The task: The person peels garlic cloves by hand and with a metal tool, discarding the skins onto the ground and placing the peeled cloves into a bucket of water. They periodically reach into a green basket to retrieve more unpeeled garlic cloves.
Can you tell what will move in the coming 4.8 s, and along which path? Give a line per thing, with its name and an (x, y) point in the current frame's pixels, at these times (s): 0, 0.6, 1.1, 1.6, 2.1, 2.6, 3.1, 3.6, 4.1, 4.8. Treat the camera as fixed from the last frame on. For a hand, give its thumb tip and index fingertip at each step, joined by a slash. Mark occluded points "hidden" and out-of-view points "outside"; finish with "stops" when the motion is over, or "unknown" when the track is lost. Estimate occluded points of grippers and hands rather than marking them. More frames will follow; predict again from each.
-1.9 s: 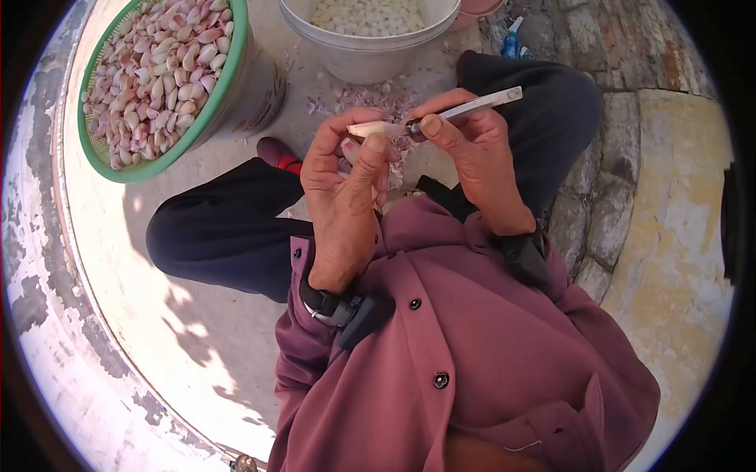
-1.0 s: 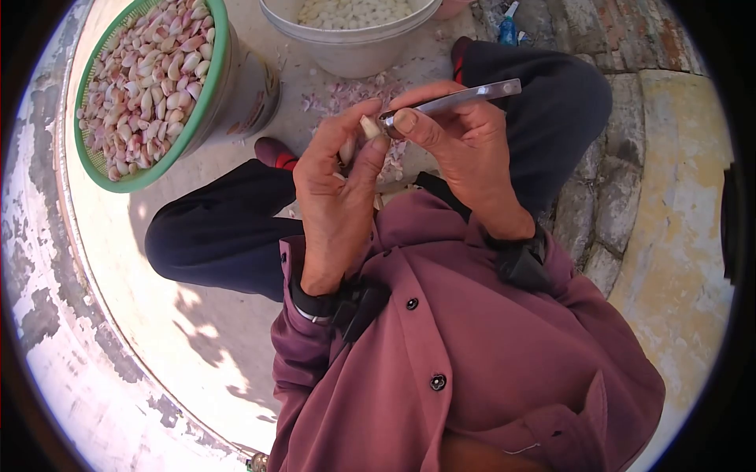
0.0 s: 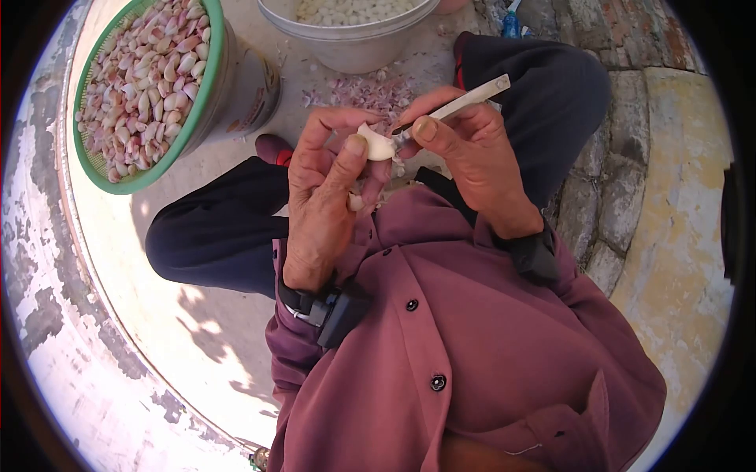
metal peeling tweezers: (454, 107) (431, 102) (443, 102) (434, 98) (428, 115) (438, 110) (444, 115) (450, 118) (448, 113) (454, 110)
garlic clove: (376, 144) (346, 117) hidden hidden hidden hidden hidden hidden hidden hidden
garlic clove: hidden hidden hidden (333, 138) (369, 170) (357, 136) (365, 144) (374, 156) (375, 145) (347, 141)
small handful of garlic cloves: (354, 201) (353, 181) (268, 3) (325, 193) (322, 192) (326, 181) (323, 181) (331, 184) (329, 178) (344, 199)
left hand: (353, 131)/(370, 120) (336, 111)/(365, 104) outside (320, 136)/(331, 125) (368, 165)/(347, 153) (368, 148)/(357, 129) (361, 146)/(356, 143) (368, 157)/(364, 151) (362, 150)/(362, 138) (331, 134)/(351, 132)
right hand: (421, 132)/(407, 118) (421, 107)/(402, 111) (424, 117)/(409, 125) (396, 120)/(387, 111) (407, 130)/(387, 129) (400, 134)/(386, 124) (404, 139)/(396, 121) (420, 139)/(405, 129) (413, 131)/(399, 121) (417, 134)/(411, 117)

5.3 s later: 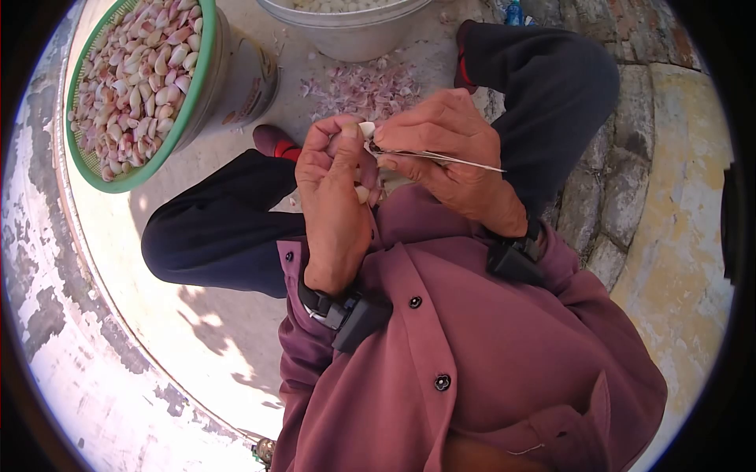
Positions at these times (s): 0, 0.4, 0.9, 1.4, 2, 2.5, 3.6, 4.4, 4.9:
metal peeling tweezers: (435, 157) (461, 140) (455, 126) (429, 118) (435, 133) (461, 90) (436, 105) (468, 85) (445, 97)
garlic clove: (365, 130) (290, 48) hidden hidden hidden hidden hidden hidden hidden
garlic clove: hidden hidden (277, 74) (358, 144) (366, 143) (385, 117) (366, 135) (339, 120) (379, 124)
small handful of garlic cloves: (360, 194) (292, 127) (296, 50) (345, 154) (343, 154) (331, 151) hidden (314, 154) (347, 152)
left hand: (349, 123)/(359, 123) (250, 39)/(277, 37) (269, 43)/(284, 36) (346, 139)/(352, 126) (360, 134)/(361, 116) (357, 138)/(351, 121) (367, 141)/(366, 116) (339, 128)/(339, 104) (374, 130)/(383, 105)
right hand: (389, 164)/(391, 139) (418, 197)/(411, 177) (416, 165)/(410, 148) (387, 144)/(382, 124) (390, 157)/(389, 136) (423, 106)/(412, 100) (395, 125)/(388, 115) (442, 87)/(431, 82) (415, 108)/(401, 101)

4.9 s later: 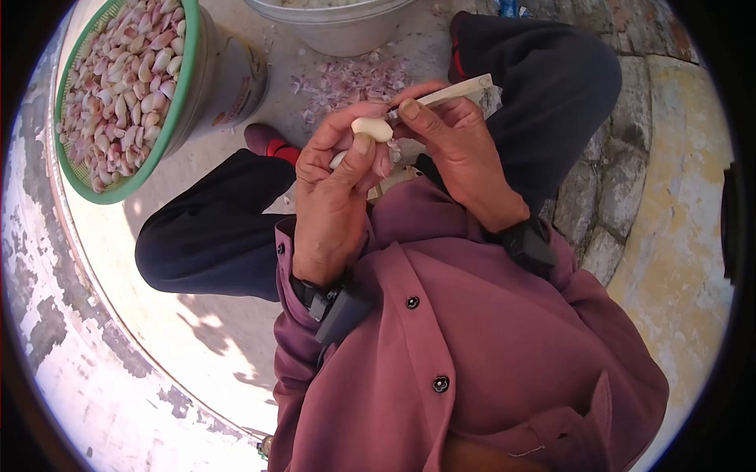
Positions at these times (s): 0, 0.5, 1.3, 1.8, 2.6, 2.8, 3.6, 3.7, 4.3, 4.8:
metal peeling tweezers: (442, 97) (454, 86) (478, 83) (466, 80) (429, 78) (433, 80) (431, 69) (419, 53) (450, 98) (439, 138)
garlic clove: (372, 129) (360, 138) (300, 58) hidden hidden hidden hidden hidden hidden hidden
small handful of garlic cloves: (339, 159) (360, 162) (296, 79) hidden hidden hidden hidden hidden hidden hidden
garlic clove: hidden hidden hidden hidden hidden hidden (66, 96) (96, 88) (333, 126) (354, 147)
left hand: (367, 135)/(376, 108) (330, 125)/(372, 110) (269, 60)/(315, 35) outside (98, 83)/(95, 88) (102, 83)/(105, 80) (78, 106)/(67, 91) (106, 101)/(93, 78) (304, 114)/(334, 87) (335, 123)/(334, 127)
right hand: (410, 109)/(395, 102) (423, 94)/(409, 86) (434, 90)/(429, 77) (426, 88)/(424, 77) (400, 89)/(397, 79) (401, 91)/(398, 81) (388, 87)/(385, 76) (371, 78)/(365, 65) (391, 132)/(387, 101) (372, 167)/(373, 133)

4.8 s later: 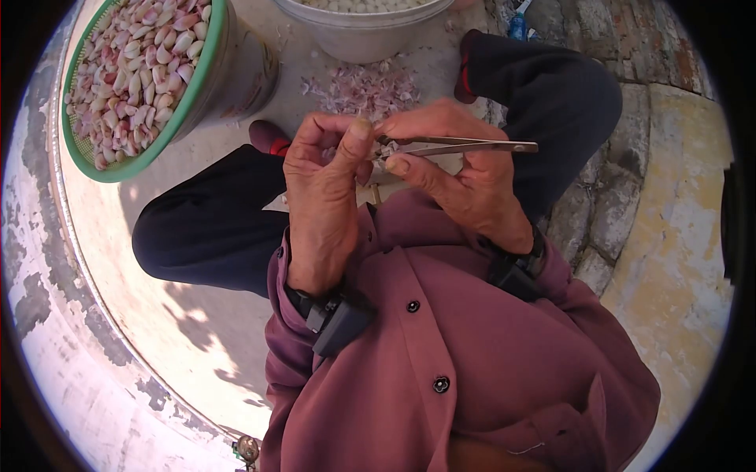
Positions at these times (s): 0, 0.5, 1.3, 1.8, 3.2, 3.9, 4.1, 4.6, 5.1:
metal peeling tweezers: (456, 146) (452, 167) (456, 126) (474, 98) (457, 123) (478, 98) (466, 104) (456, 120) (453, 161)
garlic clove: (373, 147) (374, 156) (374, 144) (362, 138) (391, 160) (362, 149) (366, 142) (382, 147) (380, 139)
left hand: (359, 122)/(355, 127) (359, 121)/(366, 140) (391, 146)/(383, 131) (368, 147)/(361, 119) (383, 165)/(384, 145) (357, 154)/(367, 124) (353, 156)/(360, 124) (369, 158)/(375, 136) (365, 150)/(368, 128)
right hand: (390, 168)/(395, 136) (395, 177)/(395, 147) (404, 145)/(402, 130) (431, 105)/(429, 95) (417, 137)/(412, 134) (443, 111)/(438, 100) (429, 124)/(422, 113) (416, 146)/(408, 122) (408, 169)/(408, 149)

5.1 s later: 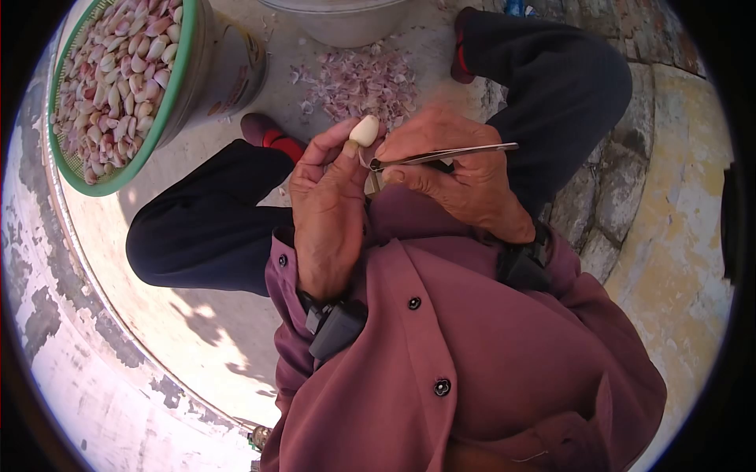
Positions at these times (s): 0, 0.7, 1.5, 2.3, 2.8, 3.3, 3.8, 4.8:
metal peeling tweezers: (444, 155) (422, 106) (411, 98) (401, 107) (422, 85) (436, 93) (451, 125) (459, 76)
handful of unpeeled garlic cloves: hidden hidden hidden (47, 131) (160, 101) (364, 165) (365, 187) (330, 160)
garlic clove: hidden hidden hidden hidden (139, 62) (341, 109) (352, 126) (378, 97)
right hand: (395, 166)/(393, 143) (394, 131)/(393, 120) (384, 123)/(384, 112) (382, 126)/(381, 118) (389, 110)/(384, 100) (376, 129)/(367, 105) (389, 158)/(382, 130) (443, 83)/(420, 76)

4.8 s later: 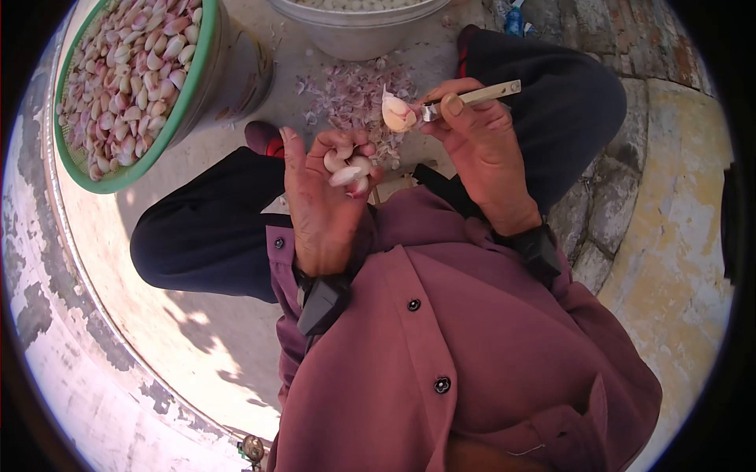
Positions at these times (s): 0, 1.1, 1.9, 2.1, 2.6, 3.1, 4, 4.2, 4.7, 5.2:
metal peeling tweezers: (472, 98) (483, 99) (443, 110) (461, 100) (466, 109) (476, 109) (462, 123) (449, 110) (438, 111) (439, 117)
handful of unpeeled garlic cloves: (346, 170) (321, 167) (351, 172) (319, 167) (360, 160) (357, 155) (288, 8) (308, 108) (349, 178) (367, 179)
garlic clove: (398, 113) (350, 140) (389, 148) (361, 137) (399, 138) (391, 126) outside hidden hidden hidden
garlic clove: hidden hidden hidden hidden hidden hidden hidden (337, 89) (363, 150) (390, 148)
left hand: (301, 128)/(341, 136) (357, 149)/(349, 130) (388, 160)/(385, 134) (358, 146)/(355, 123) (398, 149)/(397, 128) (383, 133)/(385, 109) outside (352, 89)/(337, 70) (372, 159)/(352, 114) (403, 154)/(389, 102)
right hand: (457, 103)/(437, 96) (454, 108)/(443, 98) (435, 112)/(415, 118) (437, 107)/(422, 107) (445, 118)/(427, 110) (437, 121)/(429, 114) (440, 143)/(424, 146) (415, 133)/(412, 127) (403, 129)/(387, 127) (437, 118)/(411, 123)

